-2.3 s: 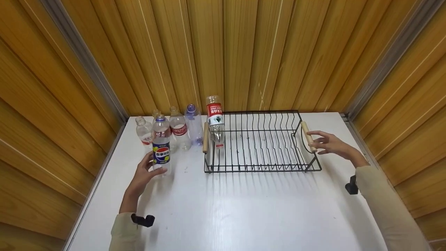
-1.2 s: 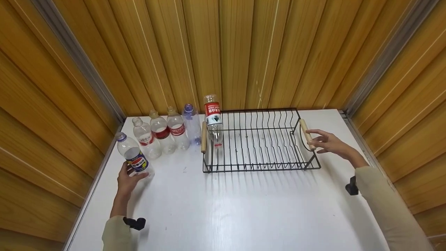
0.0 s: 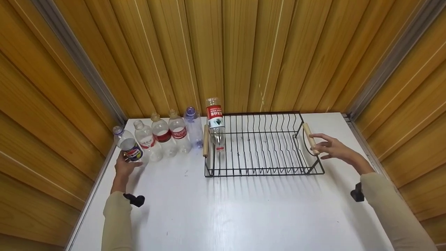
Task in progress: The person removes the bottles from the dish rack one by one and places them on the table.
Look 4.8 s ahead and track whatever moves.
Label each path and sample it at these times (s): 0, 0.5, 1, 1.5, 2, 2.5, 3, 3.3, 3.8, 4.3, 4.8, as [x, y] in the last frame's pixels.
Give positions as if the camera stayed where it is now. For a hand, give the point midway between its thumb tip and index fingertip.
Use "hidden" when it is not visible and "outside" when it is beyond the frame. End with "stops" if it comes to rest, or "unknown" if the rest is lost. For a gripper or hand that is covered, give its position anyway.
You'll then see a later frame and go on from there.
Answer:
left hand: [138, 158] [136, 161] [133, 172] [147, 179] [166, 171] [197, 162] [210, 159] stops
right hand: [316, 144] [316, 144] [316, 144] [317, 143] [317, 143] [317, 143] [317, 143] [316, 144] [306, 128] [269, 126] [240, 130]

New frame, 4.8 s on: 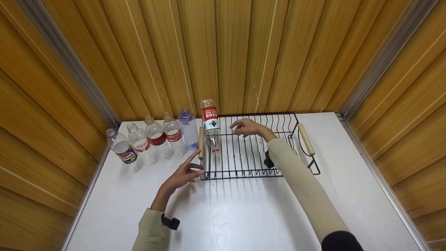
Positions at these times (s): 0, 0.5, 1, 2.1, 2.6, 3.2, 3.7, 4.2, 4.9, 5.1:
water bottle with red and white mountain label: [211, 125] [211, 126] [213, 125] [241, 126] [247, 130] [246, 141] [246, 151] [244, 157] [244, 163] [244, 164]
left hand: [205, 163] [206, 163] [205, 163] [206, 163] [205, 163] [205, 162] [204, 156] [220, 156] [230, 169] [231, 170]
right hand: [236, 132] [220, 133] [217, 137] [249, 136] [260, 138] [263, 141] [263, 148] [262, 153] [264, 158] [264, 158]

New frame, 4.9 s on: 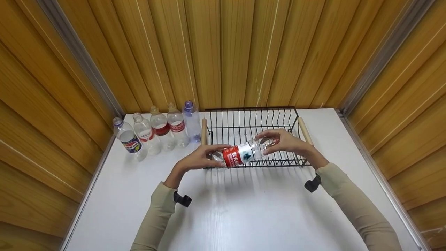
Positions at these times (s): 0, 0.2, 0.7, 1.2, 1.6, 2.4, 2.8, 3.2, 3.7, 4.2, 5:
water bottle with red and white mountain label: [245, 153] [244, 154] [240, 152] [224, 146] [215, 142] [191, 134] [182, 133] [167, 138] [158, 140] [145, 151] [123, 161]
left hand: [231, 159] [232, 160] [226, 158] [212, 155] [203, 153] [186, 149] [180, 151] [173, 154] [165, 156] [155, 161] [135, 171]
right hand: [264, 149] [264, 149] [280, 143] [305, 134] [313, 137] [313, 139] stops

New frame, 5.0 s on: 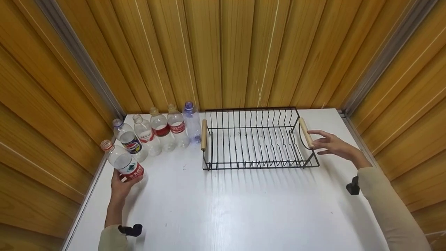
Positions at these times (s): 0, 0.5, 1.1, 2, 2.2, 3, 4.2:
water bottle with red and white mountain label: [123, 162] [119, 164] [116, 160] [112, 151] [112, 149] stops
left hand: [135, 172] [129, 173] [124, 170] [121, 161] [119, 160] [119, 160] [137, 170]

